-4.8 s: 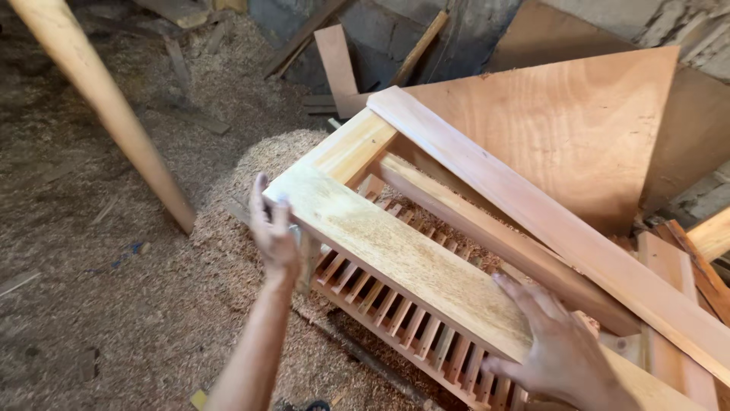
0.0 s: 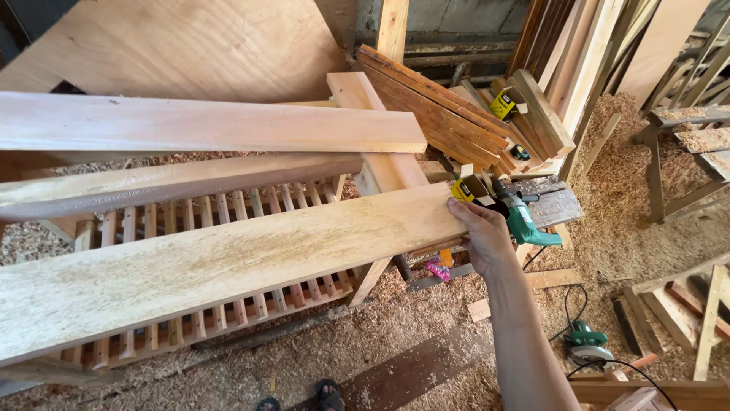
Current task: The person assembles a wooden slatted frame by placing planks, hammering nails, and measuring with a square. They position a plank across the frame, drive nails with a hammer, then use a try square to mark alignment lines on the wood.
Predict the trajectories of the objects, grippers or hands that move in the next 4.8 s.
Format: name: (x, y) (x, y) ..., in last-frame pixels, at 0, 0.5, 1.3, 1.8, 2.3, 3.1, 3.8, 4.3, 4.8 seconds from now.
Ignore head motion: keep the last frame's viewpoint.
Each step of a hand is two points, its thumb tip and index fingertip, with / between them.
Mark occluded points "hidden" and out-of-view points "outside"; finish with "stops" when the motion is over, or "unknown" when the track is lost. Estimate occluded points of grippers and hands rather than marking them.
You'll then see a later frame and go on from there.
wide pale yellow plank: (217, 268) (178, 270) (203, 230) (202, 264) (303, 285) stops
narrow pinkish plank: (194, 126) (194, 126) (194, 126) (194, 126) (174, 134) (189, 114) (160, 109) (157, 109) (347, 36)
right hand: (453, 202)/(448, 204) (459, 202)/(461, 195) (280, 221)/(278, 186) (280, 224)/(284, 205) (372, 148)/(382, 136) (364, 87)/(376, 86) (345, 98)/(360, 63) (245, 133)/(222, 71) (358, 96)/(399, 12)

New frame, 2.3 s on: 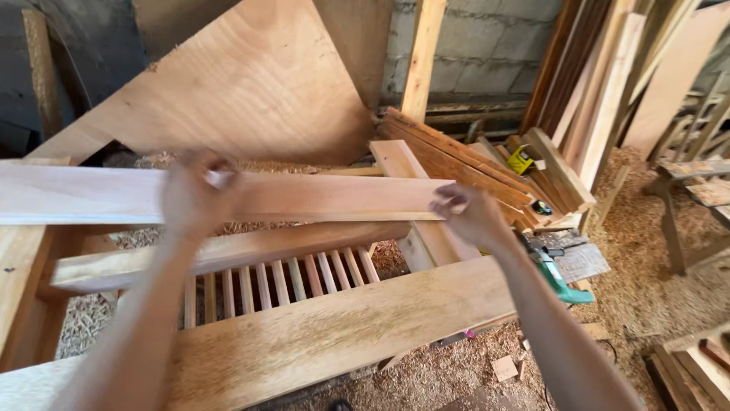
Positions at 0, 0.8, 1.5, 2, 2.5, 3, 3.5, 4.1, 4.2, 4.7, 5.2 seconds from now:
narrow pinkish plank: (251, 196) (255, 174) (229, 171) (226, 171) (416, 110) (507, 189) (503, 242) (440, 226) (432, 230) (413, 230) (408, 237)
open yellow box holding a tape measure: (542, 259) (542, 259) (542, 259) (542, 259) (542, 259) (542, 259) (502, 271) (473, 280) (470, 281) (457, 285) (450, 288)
left hand: (239, 175)/(231, 166) (28, 182)/(20, 183) (82, 207)/(61, 199) (168, 206)/(150, 143) (341, 116)/(357, 75) (481, 158)/(496, 147) (510, 172)/(486, 156) (454, 259)/(426, 243) (454, 269)/(427, 255) (436, 268)/(427, 263) (458, 276)/(425, 254)
right hand: (434, 208)/(439, 196) (409, 147)/(418, 145) (393, 157)/(406, 125) (305, 191)/(287, 135) (425, 162)/(464, 90) (530, 246)/(536, 223) (495, 261)/(497, 251) (450, 239)/(448, 244) (442, 242)/(432, 241) (412, 243)/(427, 223) (414, 259)/(426, 225)

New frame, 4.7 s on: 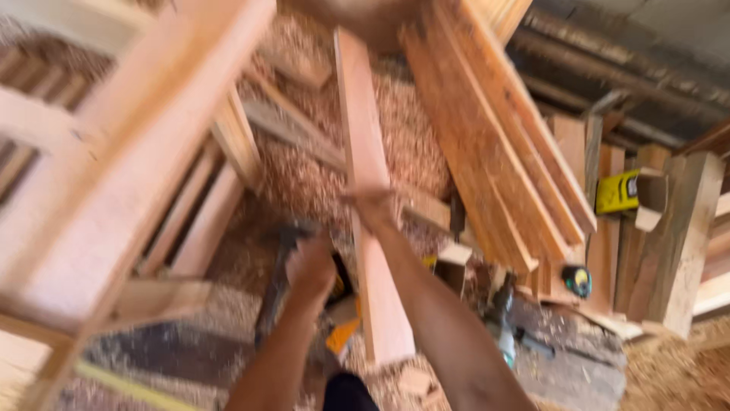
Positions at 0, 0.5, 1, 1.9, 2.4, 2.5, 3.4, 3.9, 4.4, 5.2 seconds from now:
wide pale yellow plank: (21, 368) (21, 368) (21, 368) (21, 368) (21, 368) (21, 368) (21, 368) (21, 368) outside outside
narrow pinkish plank: (368, 183) (356, 187) (357, 194) (347, 184) stops
orange pencil: hidden hidden hidden hidden hidden hidden (310, 270) outside outside outside
try square with orange handle: (342, 336) (342, 336) (387, 273) (385, 262) (387, 274) stops
open yellow box holding a tape measure: (339, 280) (323, 276) (306, 271) stops
left hand: (327, 243)/(329, 229) (341, 272)/(319, 218) (372, 274)/(376, 243) (309, 299)/(306, 271) (266, 297)/(255, 273) (259, 293)/(249, 269) (260, 295)/(242, 278) outside outside outside
right hand: (334, 195)/(396, 186) (327, 214)/(387, 186) (380, 276)/(393, 283) (388, 268)/(399, 270) (347, 258)/(344, 246) (341, 264)/(342, 246) (317, 302)/(309, 292) outside outside outside

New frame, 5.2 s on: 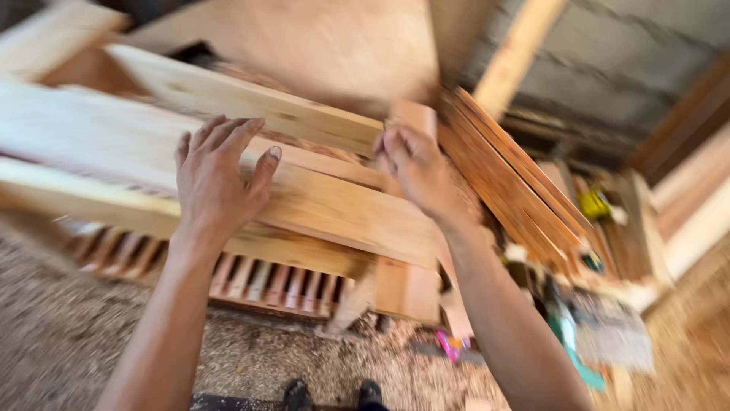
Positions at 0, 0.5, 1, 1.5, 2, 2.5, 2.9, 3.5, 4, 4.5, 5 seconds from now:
wide pale yellow plank: (171, 158) (273, 206) (273, 206) (273, 206) (186, 155) (198, 148) (185, 139) (189, 141) (181, 142) (193, 145) (235, 154)
claw hammer: hidden hidden hidden (387, 256) (456, 192) (441, 233) (420, 244) (491, 195) (416, 231) (470, 197) (475, 191)
orange pencil: (413, 202) (479, 199) (445, 253) (494, 306) hidden hidden hidden hidden hidden hidden hidden
left hand: (275, 158)/(262, 128) (479, 209)/(487, 172) (449, 260)/(450, 251) (499, 305)/(501, 290) (364, 201)/(345, 167) (366, 189)/(347, 159) (370, 189)/(347, 156) (365, 186)/(342, 155) (365, 187)/(345, 155) (369, 187)/(350, 150) (363, 179)/(346, 142)
right hand: (385, 133)/(375, 151) (493, 185)/(478, 190) (388, 281)/(385, 270) (379, 266)/(381, 269) (454, 217)/(444, 218) (448, 260)/(447, 236) (432, 267)/(421, 233) (488, 221)/(484, 196) (427, 254)/(418, 233) (474, 224)/(472, 186) (471, 214)/(471, 207)

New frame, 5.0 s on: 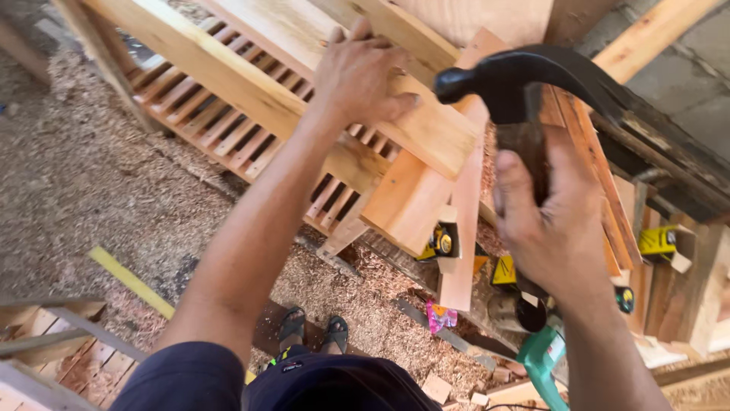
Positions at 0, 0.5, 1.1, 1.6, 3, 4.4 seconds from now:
wide pale yellow plank: (291, 32) (282, 25) outside stops
claw hammer: (522, 143) (540, 162) (481, 177) (468, 203) (202, 10) outside
left hand: (409, 103)/(406, 56) (406, 102)/(403, 54) (333, 183)/(327, 179) (357, 165)/(375, 167) (17, 13)/(38, 2) outside
right hand: (503, 157)/(508, 154) (516, 178)/(521, 169) (469, 187)/(472, 193) (454, 214)/(457, 221) (186, 18)/(205, 42) outside

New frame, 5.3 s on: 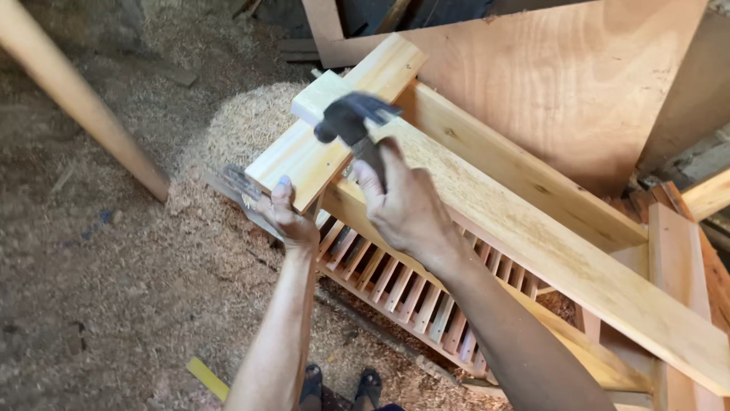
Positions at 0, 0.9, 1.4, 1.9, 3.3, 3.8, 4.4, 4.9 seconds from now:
claw hammer: (365, 152) (613, 64) outside (454, 59) outside outside (683, 229) (709, 232)
left hand: (284, 185)/(274, 168) (409, 56)/(400, 35) (384, 112)/(340, 71) (387, 111)/(346, 78) (617, 225)/(597, 172) (561, 205)/(558, 205) (575, 201)/(568, 202) (582, 203)/(576, 201)
right hand: (366, 170)/(369, 166) (597, 80)/(593, 91) outside (436, 24)/(435, 31) outside outside (685, 228)/(682, 231) (710, 230)/(713, 220)

